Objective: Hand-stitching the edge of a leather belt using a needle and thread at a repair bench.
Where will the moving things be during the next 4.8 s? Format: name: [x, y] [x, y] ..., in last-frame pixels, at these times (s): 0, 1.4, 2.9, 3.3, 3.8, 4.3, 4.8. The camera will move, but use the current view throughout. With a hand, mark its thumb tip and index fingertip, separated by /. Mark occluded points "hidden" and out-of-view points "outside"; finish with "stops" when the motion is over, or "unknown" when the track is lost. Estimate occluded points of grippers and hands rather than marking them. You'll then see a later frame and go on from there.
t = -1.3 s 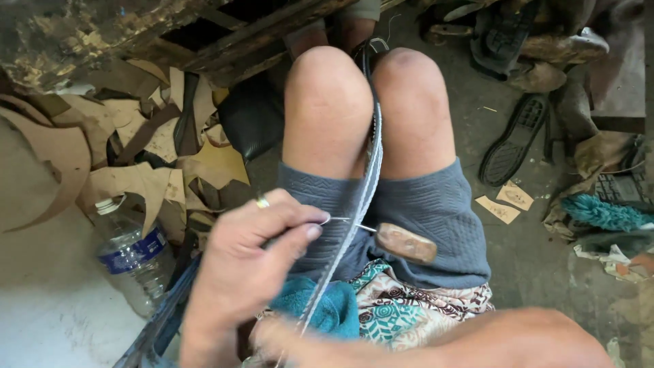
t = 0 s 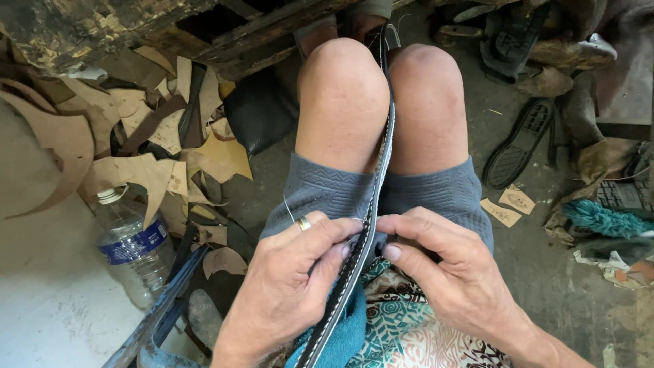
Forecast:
black leather belt with white stitching: [372, 210] [377, 206] [368, 204] [368, 203] [362, 200] [362, 198] [385, 199]
wooden-handled stitching awl: [393, 239] hidden [399, 240] [400, 239] [394, 234] [406, 237] [418, 240]
white thread: [353, 219] [370, 280] [335, 208] [335, 208] [331, 205] [330, 203] [363, 226]
left hand: [341, 245]/[360, 226] [329, 248]/[351, 244] [332, 257]/[344, 222] [334, 258]/[347, 223] [337, 255]/[353, 220] [339, 257]/[353, 220] [353, 233]/[362, 219]
right hand: [390, 249]/[376, 226] [356, 344]/[355, 319] [375, 245]/[368, 229] [375, 244]/[368, 229] [373, 238]/[362, 227] [372, 234]/[365, 223] [394, 250]/[398, 230]

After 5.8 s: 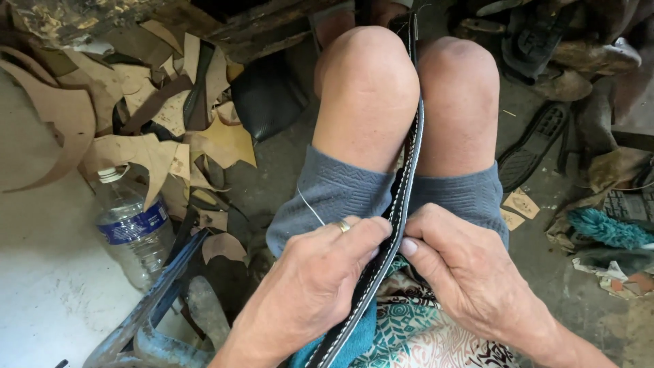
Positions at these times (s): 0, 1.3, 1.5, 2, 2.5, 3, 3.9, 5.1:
wooden-handled stitching awl: hidden [444, 256] [440, 259] [431, 253] [422, 246] [432, 247] [430, 249] [432, 253]
white thread: [317, 216] [415, 244] [407, 245] [398, 281] [355, 213] [358, 212] [366, 214] [331, 189]
left hand: [364, 247]/[386, 236] [370, 255]/[388, 232] [371, 256]/[388, 231] [333, 284]/[344, 287] [367, 286]/[374, 231] [360, 265]/[367, 232] [369, 270]/[387, 236] [371, 250]/[391, 217]
right hand: [408, 244]/[407, 248] [432, 258]/[435, 229] [419, 256]/[428, 227] [406, 313]/[399, 305] [396, 246]/[391, 234] [397, 244]/[394, 236] [404, 244]/[397, 242] [403, 248]/[407, 243]

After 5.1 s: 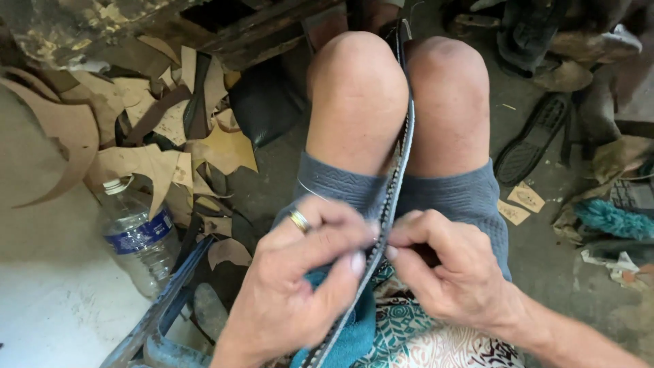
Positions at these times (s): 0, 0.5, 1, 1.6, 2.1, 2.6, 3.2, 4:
black leather belt with white stitching: [390, 204] [393, 205] [388, 206] [395, 209] [393, 212] [394, 212] [395, 223] [379, 211]
wooden-handled stitching awl: [421, 252] [424, 251] hidden hidden [433, 258] [435, 264] [424, 258] [408, 249]
white thread: [315, 194] [358, 250] [293, 216] [381, 247] [400, 251] [403, 253] [389, 313] [345, 225]
left hand: [357, 253]/[374, 220] [338, 261]/[341, 267] [354, 247]/[374, 236] [358, 266]/[383, 252] [362, 258]/[383, 247] [359, 257]/[381, 244] [339, 281]/[365, 278] [344, 284]/[352, 243]
right hand: [393, 249]/[396, 244] [403, 258]/[402, 246] [396, 253]/[394, 256] [405, 253]/[399, 243] [428, 262]/[422, 227] [422, 267]/[422, 236] [388, 364]/[378, 343] [381, 254]/[376, 240]

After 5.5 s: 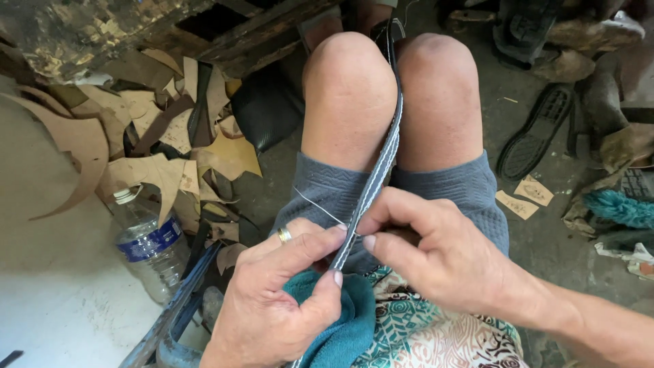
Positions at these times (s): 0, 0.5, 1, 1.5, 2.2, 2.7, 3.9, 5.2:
black leather belt with white stitching: [362, 204] [352, 198] [374, 201] [381, 203] [385, 201] [373, 202] [377, 208] [369, 209]
wooden-handled stitching awl: [399, 232] [384, 232] [404, 239] [423, 246] hidden hidden [426, 265] [401, 247]
white thread: [329, 214] [318, 212] [339, 217] [305, 200] [344, 268] [291, 229] [390, 253] [332, 221]
left hand: [336, 271]/[349, 234] [325, 270]/[331, 230] [351, 287]/[357, 250] [352, 263]/[358, 233] [318, 284]/[328, 293] [343, 265]/[367, 249] [343, 264]/[367, 241] [329, 288]/[345, 249]
right hand: [374, 241]/[368, 242] [357, 234]/[353, 235] [382, 247]/[384, 245] [389, 254]/[396, 250] [396, 253]/[400, 262] [391, 249]/[396, 257] [410, 267]/[414, 236] [377, 254]/[368, 239]

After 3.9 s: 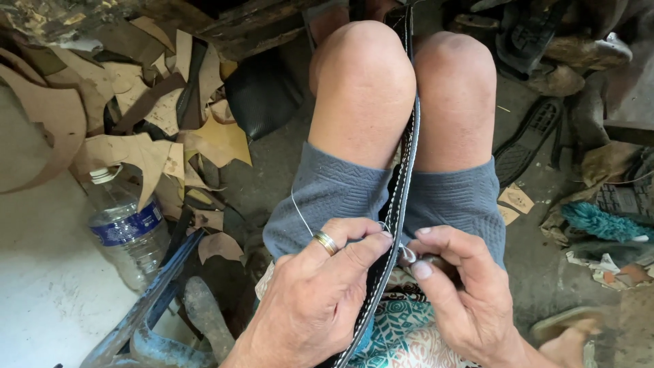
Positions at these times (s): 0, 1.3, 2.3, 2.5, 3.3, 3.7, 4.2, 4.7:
black leather belt with white stitching: [398, 204] [386, 205] [386, 203] [373, 198] [374, 196] [398, 201] [382, 202] [380, 205]
wooden-handled stitching awl: [437, 266] [416, 246] [418, 245] [416, 244] [407, 240] [413, 256] [441, 254] [443, 254]
white thread: [405, 251] [347, 214] [348, 213] [339, 209] [333, 205] [363, 217] [361, 220] [367, 228]
left hand: [358, 261]/[387, 238] [343, 285]/[360, 245] [347, 277]/[364, 241] [335, 276]/[350, 238] [338, 276]/[361, 237] [391, 298]/[382, 266] [379, 286]/[381, 245] [361, 287]/[367, 231]
right hand: [420, 266]/[426, 235] [392, 252]/[383, 236] [388, 248]/[381, 243] [387, 240]/[368, 233] [375, 237]/[367, 232] [430, 246]/[426, 233] [425, 256]/[423, 244] [411, 266]/[408, 246]

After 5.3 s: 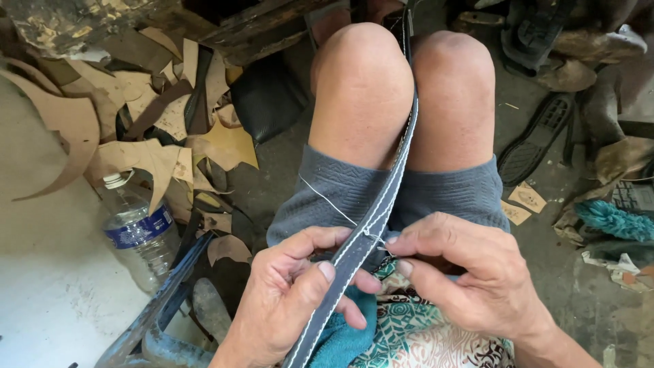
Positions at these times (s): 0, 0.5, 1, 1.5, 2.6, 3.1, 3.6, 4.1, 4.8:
black leather belt with white stitching: [380, 209] [383, 207] [384, 208] [362, 206] [397, 205] [392, 204] [397, 201] [394, 204] [390, 207]
wooden-handled stitching awl: [434, 264] [426, 253] [412, 246] [401, 239] [438, 262] [435, 265] hidden hidden [424, 258]
white thread: [366, 231] [351, 219] [350, 218] [334, 221] [337, 223] [312, 237] [372, 247] [318, 225] [394, 244]
left hand: [333, 266]/[361, 241] [332, 269]/[361, 241] [348, 278]/[365, 243] [339, 283]/[345, 241] [285, 211]/[291, 190] [360, 284]/[347, 303] [340, 257]/[362, 252] [344, 274]/[377, 247] [357, 260]/[372, 244]
right hand: [406, 259]/[395, 248] [394, 247]/[382, 236] [394, 250]/[383, 239] [375, 247]/[362, 238] [410, 266]/[419, 235] [407, 269]/[414, 246] [407, 257]/[401, 250] [403, 253]/[403, 256] [420, 254]/[412, 237]

